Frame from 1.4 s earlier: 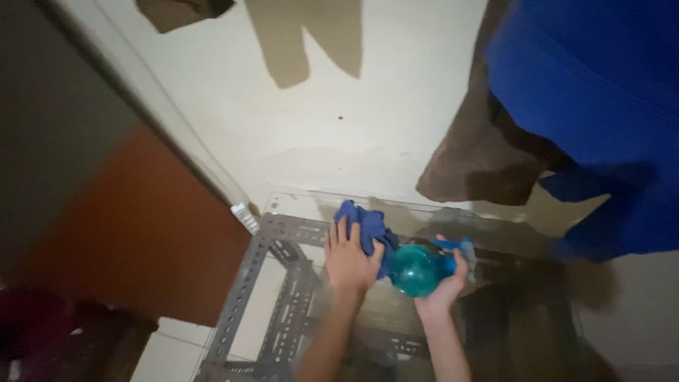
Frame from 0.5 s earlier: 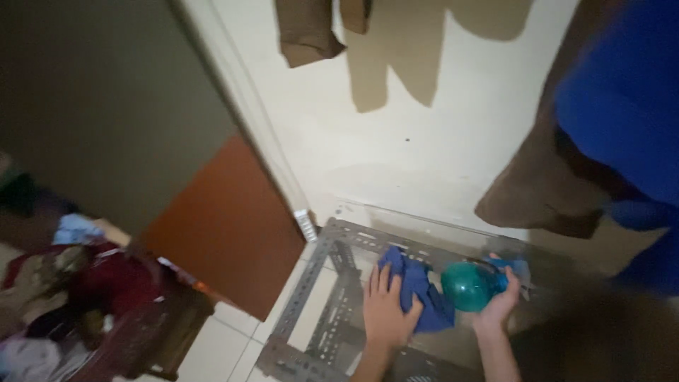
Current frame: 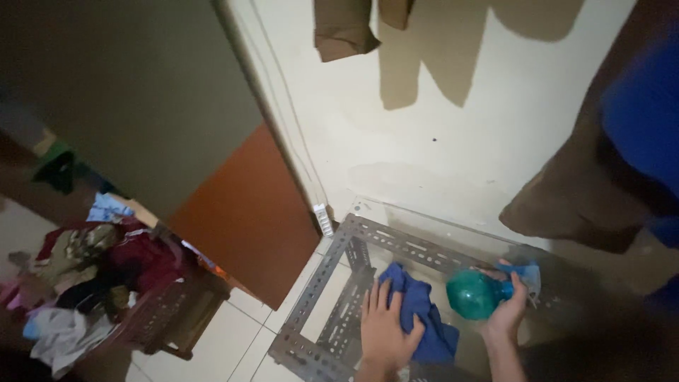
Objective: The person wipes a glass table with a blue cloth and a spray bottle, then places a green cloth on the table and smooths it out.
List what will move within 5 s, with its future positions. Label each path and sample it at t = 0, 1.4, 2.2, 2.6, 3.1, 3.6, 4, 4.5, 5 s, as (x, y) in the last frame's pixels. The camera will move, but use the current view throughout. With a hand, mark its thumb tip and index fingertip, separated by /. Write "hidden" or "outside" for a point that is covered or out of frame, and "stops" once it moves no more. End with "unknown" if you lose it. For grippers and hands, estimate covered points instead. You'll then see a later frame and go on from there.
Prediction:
blue cloth: (417, 313) (418, 263) (394, 293) (397, 260) (402, 244) (404, 311) (389, 330) (408, 336) (404, 228)
teal spray bottle: (480, 293) (476, 298) (452, 307) (456, 306) (454, 308) (464, 346) outside (349, 290) (361, 296)
left hand: (418, 318)/(402, 292) (419, 268)/(406, 252) (399, 296)/(382, 276) (401, 261)/(384, 245) (403, 248)/(390, 236) (411, 320)/(400, 302) outside/(405, 354) (361, 301)/(340, 275) (374, 312)/(354, 280)
right hand: (515, 276)/(501, 262) (511, 279)/(495, 264) (477, 273)/(455, 266) (485, 276)/(463, 265) (481, 277)/(459, 267) (493, 310)/(468, 301) (435, 328)/(416, 320) (370, 355)/(388, 309) (382, 233)/(396, 216)

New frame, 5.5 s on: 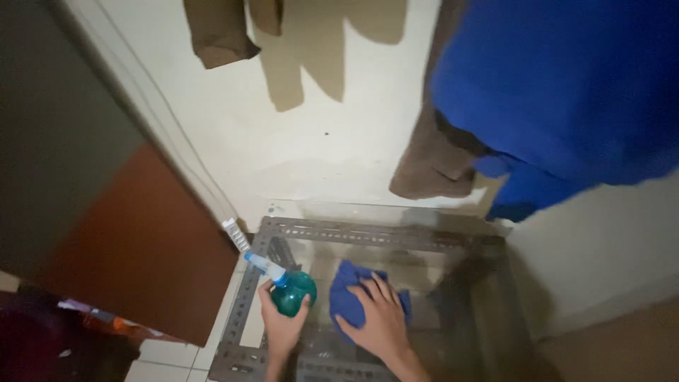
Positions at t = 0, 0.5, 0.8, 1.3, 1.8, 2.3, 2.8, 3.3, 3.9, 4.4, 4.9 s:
blue cloth: (361, 297) (410, 334) (416, 259) (413, 220) (417, 298) (417, 290) (417, 221) (420, 266) (429, 279) (437, 211) (430, 271)
teal spray bottle: (290, 290) (343, 277) (350, 263) (351, 264) (355, 269) (362, 273) (363, 264) (367, 266) (371, 268) stops
left hand: (306, 294)/(277, 279) (359, 290)/(334, 263) (365, 279)/(343, 250) (366, 279)/(339, 248) (371, 281)/(350, 252) (377, 286)/(358, 255) (377, 280)/(356, 246) (381, 287)/(358, 247) (383, 290)/(362, 249) (387, 281)/(364, 242) (383, 287)/(361, 247)
right hand: (336, 315)/(348, 289) (379, 357)/(400, 310) (393, 261)/(414, 240) (396, 226)/(416, 213) (393, 315)/(409, 286) (394, 295)/(411, 271) (403, 220)/(420, 210) (400, 273)/(422, 253) (406, 299)/(434, 263) (419, 219)/(445, 203) (413, 293)/(436, 263)

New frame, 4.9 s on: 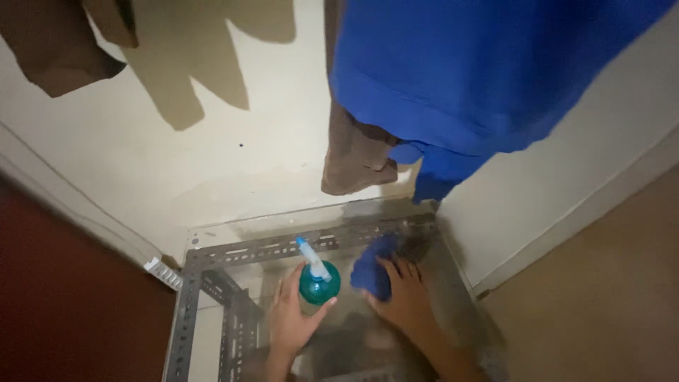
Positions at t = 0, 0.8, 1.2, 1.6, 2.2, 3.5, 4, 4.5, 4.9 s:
blue cloth: (377, 267) (406, 226) (403, 194) (419, 265) (423, 265) (432, 289) (421, 239) (406, 204) (397, 273)
teal spray bottle: (319, 280) (340, 270) stops
left hand: (334, 298)/(303, 262) (355, 289)/(322, 253) (356, 287)/(322, 254) stops
right hand: (365, 294)/(381, 258) (386, 244)/(416, 217) (389, 200)/(411, 183) (401, 281)/(434, 259) (399, 282)/(424, 249) (407, 309)/(438, 278) (393, 254)/(422, 223) (390, 213)/(416, 188) (386, 303)/(395, 266)

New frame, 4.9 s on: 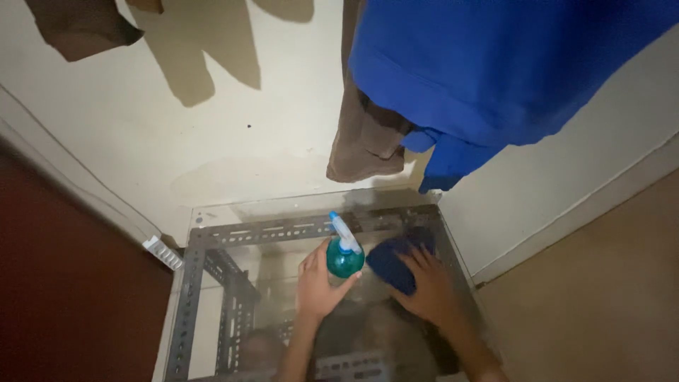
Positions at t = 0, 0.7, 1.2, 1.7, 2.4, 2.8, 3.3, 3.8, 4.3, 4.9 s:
blue cloth: (399, 260) (400, 286) stops
right hand: (387, 288)/(398, 253) (389, 255)/(397, 249) (400, 256)/(400, 255) (409, 252)/(408, 252) (399, 246)/(398, 247) (415, 244)/(412, 249) (394, 249)/(399, 250) (401, 254)/(402, 255) (405, 250)/(406, 249) (402, 254)/(403, 257)

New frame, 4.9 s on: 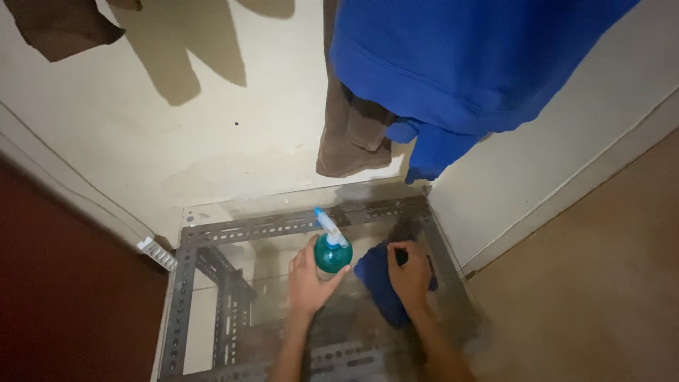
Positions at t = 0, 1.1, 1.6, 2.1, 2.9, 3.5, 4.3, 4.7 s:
blue cloth: (389, 279) (394, 271) (395, 249) (387, 192) (381, 248) (380, 261) (371, 190) (366, 190)
right hand: (392, 245)/(393, 248) (369, 282)/(392, 251) (364, 267)/(378, 238) (361, 207)/(374, 183) (378, 269)/(383, 255) (374, 260)/(400, 234) (363, 205)/(369, 176) (364, 207)/(365, 181)

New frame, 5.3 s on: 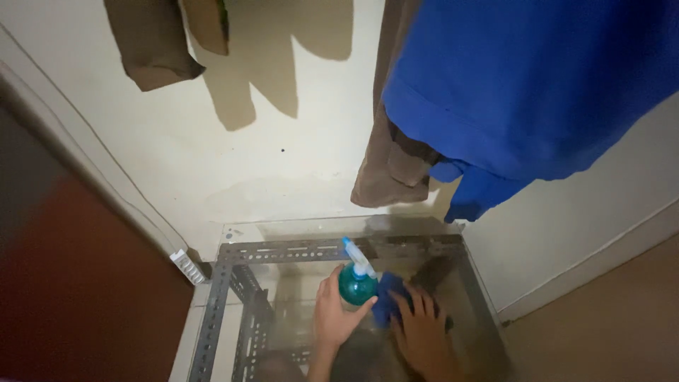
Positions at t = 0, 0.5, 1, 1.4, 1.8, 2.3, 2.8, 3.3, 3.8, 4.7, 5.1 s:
blue cloth: (397, 299) (407, 314) (384, 251) (375, 228) (372, 228) (350, 233) (349, 234) (351, 236) (350, 234) (356, 289) (371, 345)
teal spray bottle: (358, 281) (357, 281) (327, 247) (320, 242) (314, 265) (304, 267) (305, 265) (304, 265) (305, 266) (324, 259) (328, 290)
left hand: (375, 297)/(341, 264) (374, 299)/(344, 269) (343, 263)/(319, 240) (337, 256)/(316, 233) (305, 278)/(300, 262) (287, 276)/(305, 267) (287, 273)/(300, 268) (286, 273)/(305, 266) (288, 274)/(306, 265) (331, 267)/(320, 248) (343, 309)/(321, 272)
right hand: (391, 317)/(392, 293) (369, 320)/(390, 287) (359, 253)/(370, 232) (351, 226)/(366, 210) (350, 226)/(363, 212) (342, 224)/(344, 217) (345, 222)/(345, 217) (349, 223)/(347, 218) (347, 219)/(345, 217) (349, 281)/(360, 269) (358, 344)/(370, 314)

